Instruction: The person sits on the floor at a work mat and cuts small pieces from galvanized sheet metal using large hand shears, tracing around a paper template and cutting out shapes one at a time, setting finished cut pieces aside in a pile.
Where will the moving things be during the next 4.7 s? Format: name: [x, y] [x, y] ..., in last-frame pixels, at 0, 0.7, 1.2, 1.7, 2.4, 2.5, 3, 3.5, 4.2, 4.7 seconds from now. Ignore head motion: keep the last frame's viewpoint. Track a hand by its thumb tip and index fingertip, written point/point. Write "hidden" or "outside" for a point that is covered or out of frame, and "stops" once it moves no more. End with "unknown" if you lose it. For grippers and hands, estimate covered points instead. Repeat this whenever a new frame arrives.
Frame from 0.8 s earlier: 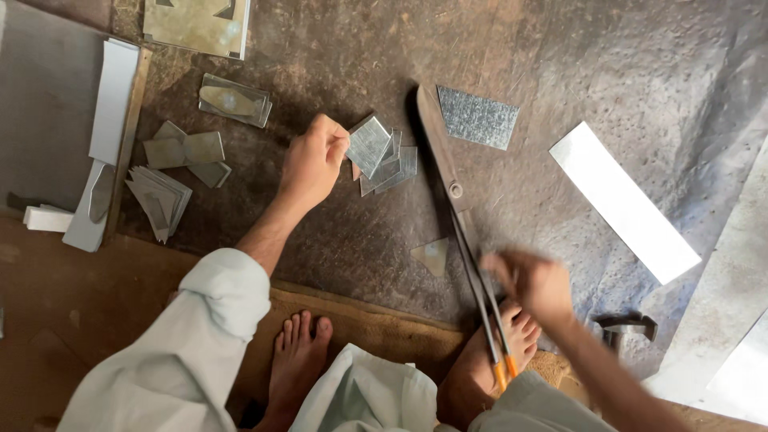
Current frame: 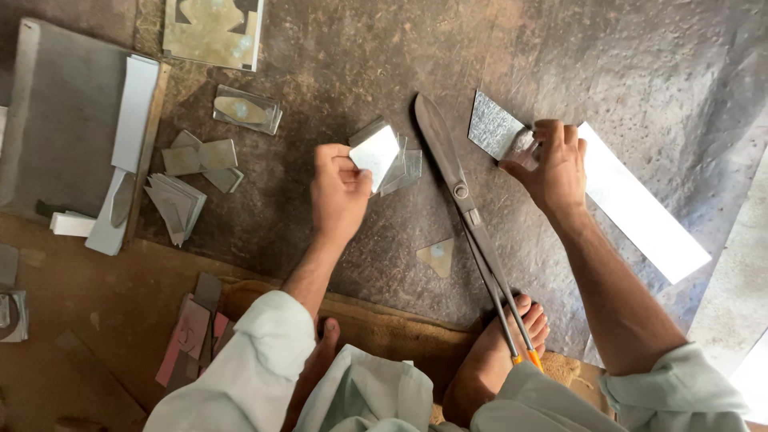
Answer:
large hand shears: [461, 190] [461, 190] [461, 190] [461, 190] [506, 266] [503, 256] [496, 251] [478, 247] stops
short speckled galvanized sheet piece: [496, 127] [489, 254] [453, 254] [450, 256] [443, 113] [470, 149] [493, 177] [487, 178] hidden hidden
small four-sided metal template: [376, 154] [449, 240] [442, 252] [441, 254] [411, 125] [434, 159] [455, 185] [372, 164] [366, 161] [361, 160]
long shiny galvanized strip: [636, 206] [636, 206] [636, 206] [636, 206] [636, 206] [636, 206] [636, 206] [636, 206] [627, 196] [585, 212]
left hand: [367, 170]/[350, 149] [434, 230]/[444, 199] [436, 251]/[421, 239] [434, 247]/[421, 238] [402, 121]/[385, 117] [422, 156]/[406, 151] [445, 184]/[429, 178] [388, 204]/[363, 201] [361, 194]/[348, 151] [360, 189]/[338, 145]
right hand: [493, 165]/[531, 118] [490, 249]/[492, 224] [453, 288]/[460, 231] [457, 285]/[456, 242] [499, 346]/[519, 325] [502, 351]/[521, 330] [506, 346]/[521, 326] [525, 329]/[539, 295] [576, 207]/[645, 151] [596, 194]/[595, 190]

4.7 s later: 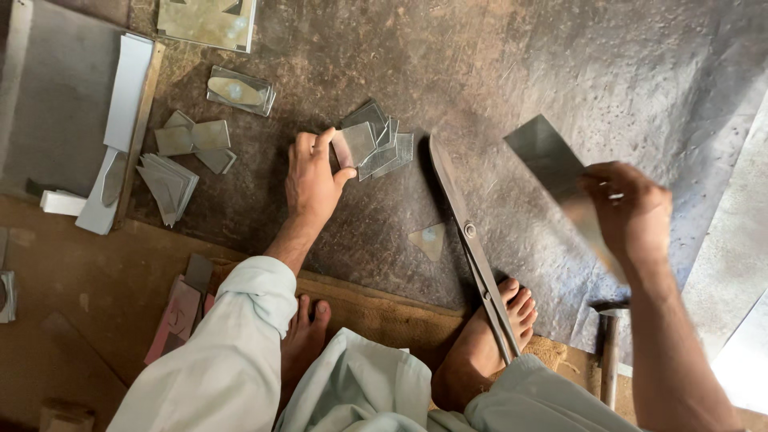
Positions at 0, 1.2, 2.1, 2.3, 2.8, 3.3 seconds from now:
small four-sided metal template: [354, 145] [442, 237] [399, 89] [401, 66] [440, 149] [445, 153]
long shiny galvanized strip: [572, 196] [495, 284] [477, 96] [473, 73] [516, 167] [523, 176]
left hand: [352, 174]/[330, 129] [429, 245]/[428, 229] [396, 109]/[379, 76] [397, 82]/[380, 47] [430, 164]/[422, 133] [440, 169]/[432, 139]
right hand: [583, 179]/[582, 176] [446, 277]/[452, 253] [508, 291]/[512, 292] [510, 297]/[516, 291] stops

